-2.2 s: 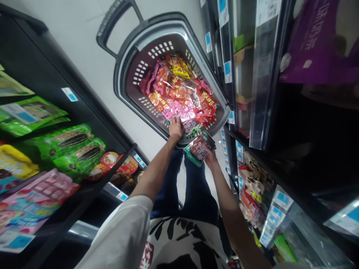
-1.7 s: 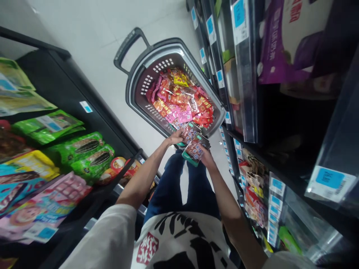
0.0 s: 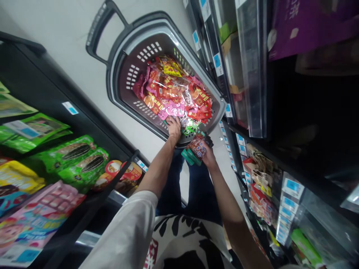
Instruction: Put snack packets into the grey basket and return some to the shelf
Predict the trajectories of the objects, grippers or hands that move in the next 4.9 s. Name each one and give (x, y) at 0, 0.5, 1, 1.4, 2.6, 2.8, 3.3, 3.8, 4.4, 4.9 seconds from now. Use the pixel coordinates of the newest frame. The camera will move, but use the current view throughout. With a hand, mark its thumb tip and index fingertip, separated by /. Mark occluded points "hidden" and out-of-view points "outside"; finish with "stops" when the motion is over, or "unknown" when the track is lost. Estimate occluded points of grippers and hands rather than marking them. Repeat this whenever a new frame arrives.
stack of green and brown snack packets: (197, 149) (195, 176) outside hidden outside outside outside outside outside outside
left hand: (178, 126)/(175, 116) (173, 156)/(180, 144) outside unknown
right hand: (201, 140)/(200, 138) (205, 166)/(199, 161) outside unknown

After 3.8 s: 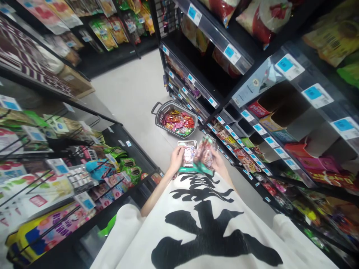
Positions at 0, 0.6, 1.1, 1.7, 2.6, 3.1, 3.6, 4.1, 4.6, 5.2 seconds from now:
stack of green and brown snack packets: (196, 157) (185, 157) (191, 159) (193, 158) (193, 157) (187, 157) (192, 158) (195, 167) (204, 151) (195, 155)
left hand: (183, 147)/(187, 149) (181, 150)/(179, 144) (184, 150)/(187, 151) (189, 153)/(185, 147) (188, 152)/(187, 150) (185, 152)/(178, 139) (182, 147)/(183, 137) (192, 147)/(196, 149) (194, 156)/(193, 145) (191, 159)/(187, 149)
right hand: (209, 150)/(207, 148) (211, 150)/(210, 147) (196, 155)/(197, 150) (200, 153)/(200, 149) (200, 152)/(202, 147) (218, 148)/(218, 144) (187, 153)/(188, 148) (189, 166)/(191, 156) (203, 146)/(211, 141) (201, 163)/(207, 150)

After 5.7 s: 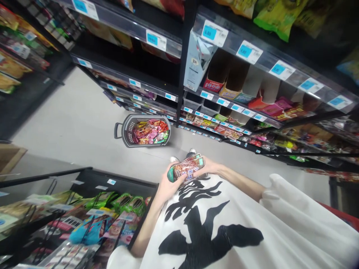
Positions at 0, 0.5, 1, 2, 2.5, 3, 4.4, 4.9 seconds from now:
stack of green and brown snack packets: (186, 167) (210, 156) (263, 113) (255, 89) (252, 88) (252, 86) hidden hidden
left hand: (185, 174)/(180, 164) (207, 159)/(205, 153) (250, 119)/(250, 108) (248, 102)/(247, 101) (250, 98)/(249, 100) (246, 109)/(249, 104) (150, 158)/(142, 159) (143, 156)/(137, 157)
right hand: (194, 177)/(187, 166) (213, 165)/(209, 151) (269, 120)/(268, 110) unknown

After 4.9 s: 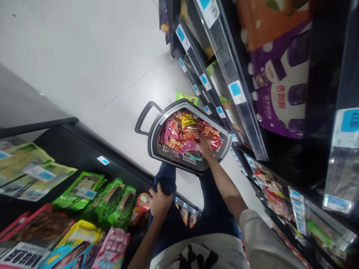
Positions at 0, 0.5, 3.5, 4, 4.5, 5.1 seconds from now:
small red snack packet: hidden hidden hidden (192, 129) (200, 162) (211, 232)
small pink snack packet: hidden hidden hidden (191, 132) (200, 166) (230, 255)
left hand: (169, 191)/(158, 184) (168, 191)/(158, 184) (168, 191)/(158, 185) (167, 192)/(157, 185) (171, 191)/(161, 184) (218, 252)/(205, 219)
right hand: (197, 141)/(196, 137) (192, 129)/(188, 125) unknown

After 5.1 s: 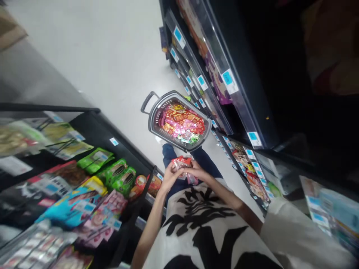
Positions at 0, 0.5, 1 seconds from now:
small red snack packet: (181, 164) (181, 219) (223, 259)
small pink snack packet: (192, 176) (214, 223) outside
left hand: (183, 171)/(180, 161) (189, 234)/(185, 202) (217, 259)/(214, 231)
right hand: (180, 171)/(180, 163) (210, 220)/(207, 205) outside/(224, 255)

